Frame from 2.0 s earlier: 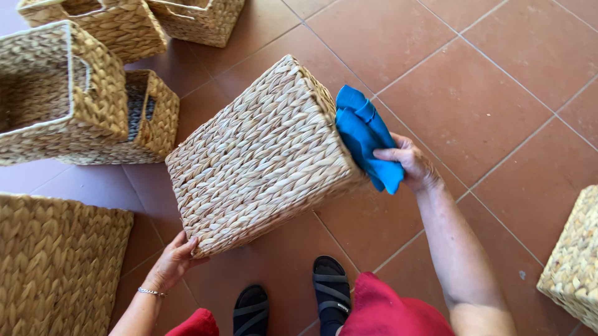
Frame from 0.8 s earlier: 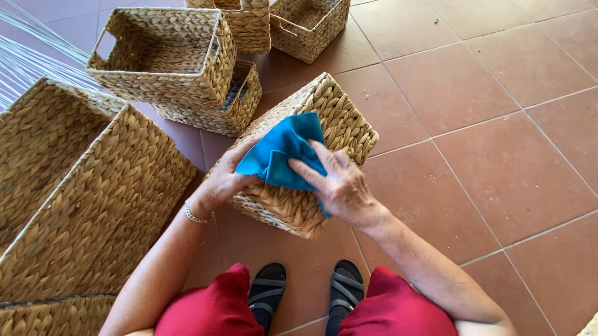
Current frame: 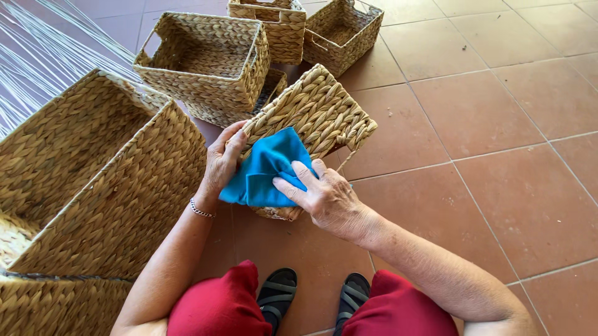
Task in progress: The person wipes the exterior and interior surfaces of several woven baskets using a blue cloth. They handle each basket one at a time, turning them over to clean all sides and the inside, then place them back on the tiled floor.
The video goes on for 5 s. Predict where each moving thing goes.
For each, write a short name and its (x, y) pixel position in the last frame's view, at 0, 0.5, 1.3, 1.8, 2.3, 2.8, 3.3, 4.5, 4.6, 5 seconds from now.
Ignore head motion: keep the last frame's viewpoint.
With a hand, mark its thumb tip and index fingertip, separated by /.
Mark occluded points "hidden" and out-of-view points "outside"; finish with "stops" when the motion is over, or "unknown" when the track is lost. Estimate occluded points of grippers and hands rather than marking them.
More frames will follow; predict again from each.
blue cloth: (268, 170) (336, 96) (340, 89) (270, 154) (298, 127) (309, 91) (249, 157) (295, 138) (315, 121) (293, 106)
large woven basket: (299, 140) (285, 146) (289, 149) (292, 138) (289, 141) (288, 149) (291, 141) (280, 138) (279, 140) (296, 148)
left hand: (243, 133)/(248, 122) (247, 131)/(254, 122) (249, 132)/(259, 126) (227, 125)/(239, 120) (220, 123)/(241, 120) (232, 131)/(249, 126) (219, 125)/(239, 120) (215, 122)/(231, 117) (215, 121)/(232, 118) (231, 133)/(248, 131)
right hand: (309, 190)/(284, 178) (354, 119)/(339, 103) (344, 113)/(345, 93) (305, 162)/(287, 159) (320, 152)/(308, 144) (331, 100)/(318, 89) (276, 181)/(264, 160) (323, 156)/(310, 142) (331, 142)/(327, 126) (304, 126)/(301, 120)

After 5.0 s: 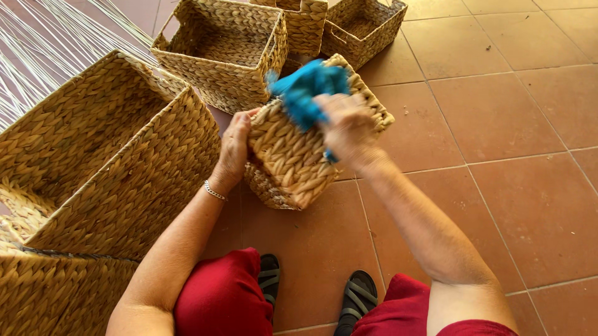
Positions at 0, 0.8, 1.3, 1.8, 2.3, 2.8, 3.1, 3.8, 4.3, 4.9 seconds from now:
blue cloth: (308, 91) (380, 107) (404, 130) (376, 90) (440, 182) (395, 264) (397, 211) (227, 58) (189, 51) (230, 97)
large woven basket: (308, 135) (298, 128) (271, 118) (336, 153) (334, 155) (329, 158) (335, 101) (151, 85) (127, 103) (134, 98)
left hand: (244, 117)/(261, 115) (272, 117)/(266, 105) (279, 119)/(281, 123) (301, 144)/(299, 138) (293, 145)/(290, 140) (281, 148)/(279, 143) (235, 126)/(229, 124) outside outside (11, 157)/outside
right hand: (318, 113)/(316, 106) (382, 120)/(385, 102) (405, 132)/(409, 120) (386, 123)/(391, 98) (444, 195)/(446, 180) (400, 250)/(391, 246) (399, 202)/(397, 184) (224, 63)/(210, 12) (187, 60)/(174, 8) (232, 107)/(228, 75)

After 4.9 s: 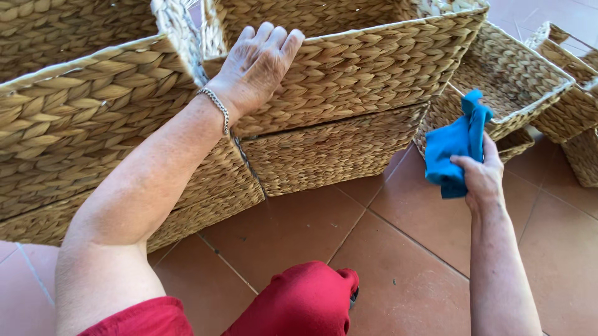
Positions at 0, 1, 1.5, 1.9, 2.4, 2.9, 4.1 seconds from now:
blue cloth: (456, 147) (460, 247) (482, 280) (491, 285) (443, 285) (453, 287) (413, 289)
large woven basket: (341, 61) (317, 40) stops
medium woven basket: (509, 82) (509, 82) (509, 82) (483, 97) (555, 191) outside outside
small woven basket: (458, 126) (458, 126) (458, 126) (458, 126) (458, 126) (458, 126) (553, 286)
left hand: (278, 78)/(297, 37) (342, 122)/(392, 68) (478, 182)/(509, 167) (473, 150)/(469, 133) (522, 264)/(524, 251) outside outside
right hand: (451, 157)/(474, 125) (462, 254)/(478, 230) (488, 289)/(489, 278) (496, 293)/(495, 284) (451, 292)/(449, 280) (458, 298)/(457, 285) (433, 303)/(433, 281)

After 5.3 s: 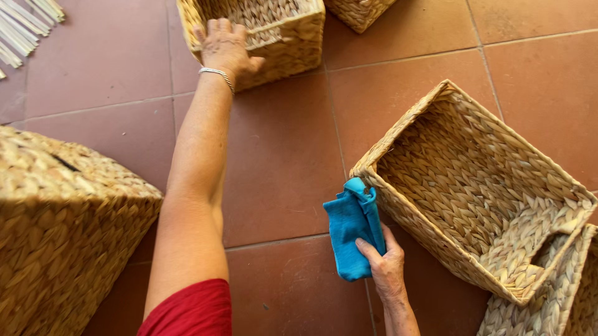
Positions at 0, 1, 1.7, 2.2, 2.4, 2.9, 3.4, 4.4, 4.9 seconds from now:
blue cloth: (353, 229) outside outside (407, 326) outside outside outside outside outside
long woven basket: (254, 37) hidden hidden hidden hidden outside outside outside outside
left hand: (259, 65)/(239, 34) outside outside outside outside outside outside outside outside
right hand: (358, 241)/(366, 220) outside outside outside/(416, 320) outside outside outside outside outside

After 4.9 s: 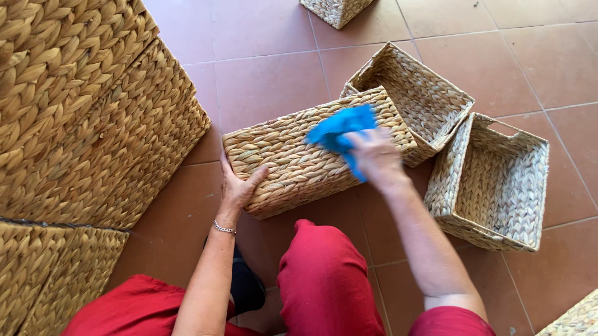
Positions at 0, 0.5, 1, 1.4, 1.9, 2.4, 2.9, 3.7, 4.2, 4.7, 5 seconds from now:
blue cloth: (342, 133) (299, 152) (391, 136) (289, 163) (399, 131) (249, 145) (410, 128) (390, 138) (414, 151) (400, 209) (397, 201)
long woven basket: (316, 151) (319, 146) (308, 146) (312, 149) (314, 147) (324, 148) (316, 150) (309, 146) (308, 147) (303, 174) (302, 171)
left hand: (266, 169)/(228, 146) (262, 162)/(245, 152) (258, 159)/(243, 150) (253, 158)/(241, 151) (228, 151)/(237, 149) (228, 160)/(235, 154) (229, 160)/(237, 157) (226, 155)/(231, 153) (237, 151)/(229, 138) (194, 176)/(206, 172) (228, 200)/(229, 174)
right hand: (350, 152)/(346, 140) (316, 175)/(304, 167) (387, 153)/(396, 132) (309, 186)/(298, 173) (394, 148)/(404, 131) (274, 154)/(254, 146) (413, 131)/(419, 114) (392, 161)/(400, 145) (409, 153)/(415, 141) (396, 209)/(402, 194) (395, 198)/(400, 185)

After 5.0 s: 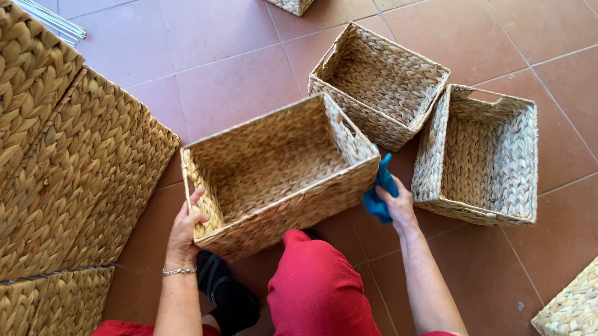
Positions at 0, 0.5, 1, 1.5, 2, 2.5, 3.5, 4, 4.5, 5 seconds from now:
blue cloth: (380, 190) (355, 152) (277, 200) (376, 118) (392, 99) (249, 208) (257, 206) (325, 158) (325, 148) (193, 206)
long woven basket: (278, 175) (271, 154) (272, 158) (266, 156) (271, 149) (276, 138) (272, 143) (282, 145) (273, 137) (254, 130)
left hand: (205, 219)/(204, 191) (224, 207)/(209, 191) (220, 209)/(208, 193) (220, 207)/(206, 191) (221, 192)/(210, 183) (215, 193)/(216, 184) (224, 201)/(213, 195) (283, 214)/(283, 203) (274, 205)/(273, 199) (254, 214)/(239, 192)
right hand: (378, 188)/(382, 174) (349, 172)/(357, 153) (298, 211)/(286, 203) (381, 133)/(393, 103) (401, 108)/(408, 85) (276, 212)/(259, 195) (288, 205)/(268, 194) (349, 168)/(339, 148) (346, 157)/(339, 138) (223, 201)/(192, 199)

